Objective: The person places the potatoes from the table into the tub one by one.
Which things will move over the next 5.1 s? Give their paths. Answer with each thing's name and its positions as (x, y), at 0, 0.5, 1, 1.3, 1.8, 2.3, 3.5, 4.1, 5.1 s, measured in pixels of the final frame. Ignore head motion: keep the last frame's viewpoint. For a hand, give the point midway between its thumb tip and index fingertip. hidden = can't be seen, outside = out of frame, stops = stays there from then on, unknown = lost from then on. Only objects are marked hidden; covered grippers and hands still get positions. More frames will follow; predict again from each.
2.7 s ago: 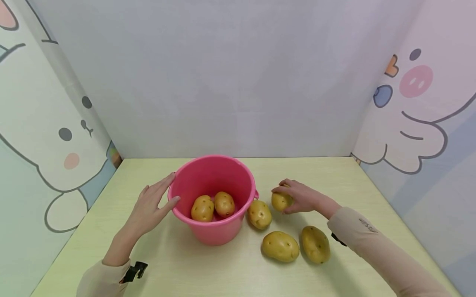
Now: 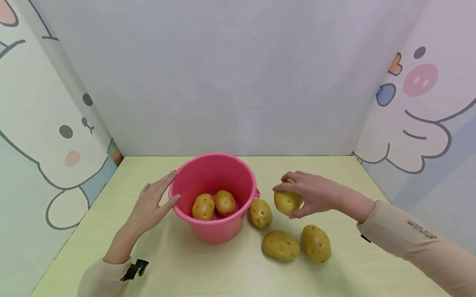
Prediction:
yellow potato: (288, 199) (286, 197) (283, 193) (279, 189) (268, 182) (251, 177) (215, 170) (206, 170) (200, 175)
right hand: (283, 207) (281, 205) (277, 202) (273, 198) (260, 192) (244, 186) (208, 176) (199, 175) (191, 180)

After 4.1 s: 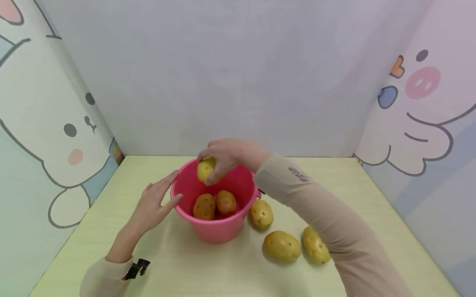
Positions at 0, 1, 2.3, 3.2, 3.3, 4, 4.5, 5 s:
yellow potato: (209, 170) (202, 175) (220, 192) stops
right hand: (202, 175) (193, 180) (209, 171) (232, 163) (235, 163) (249, 166) (262, 173) (272, 180)

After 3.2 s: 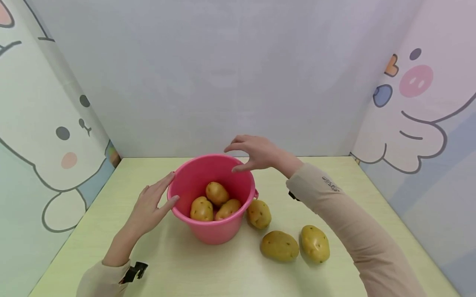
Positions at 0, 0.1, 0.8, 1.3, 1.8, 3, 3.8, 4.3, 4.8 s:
right hand: (228, 164) (231, 163) (245, 166) (258, 173) (268, 180) (263, 216) (256, 224) stops

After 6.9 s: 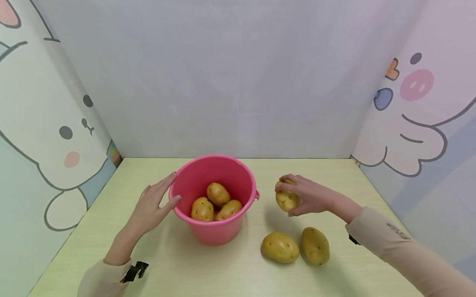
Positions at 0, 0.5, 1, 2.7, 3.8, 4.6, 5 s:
yellow potato: (288, 196) (291, 193) (290, 189) (266, 166) (229, 169) (210, 168) (204, 170)
right hand: (283, 206) (285, 204) (285, 201) (260, 175) (223, 178) (203, 175) (196, 177)

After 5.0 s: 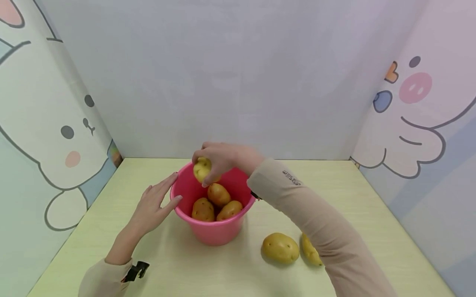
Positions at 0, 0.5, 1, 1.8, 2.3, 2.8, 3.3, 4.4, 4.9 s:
yellow potato: (205, 170) (204, 175) (207, 215) stops
right hand: (197, 177) (197, 182) (200, 180) (215, 173) (229, 172) (244, 170) (258, 172) (277, 194) (283, 211)

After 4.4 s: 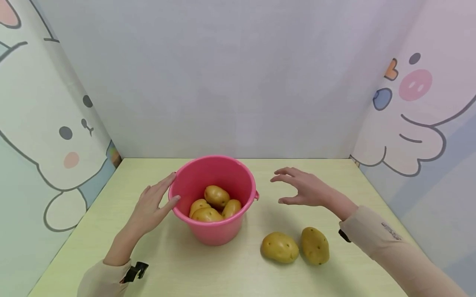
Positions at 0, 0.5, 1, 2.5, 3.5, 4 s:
right hand: (277, 193) (283, 211) (283, 229) (275, 261) (275, 258) (277, 250)

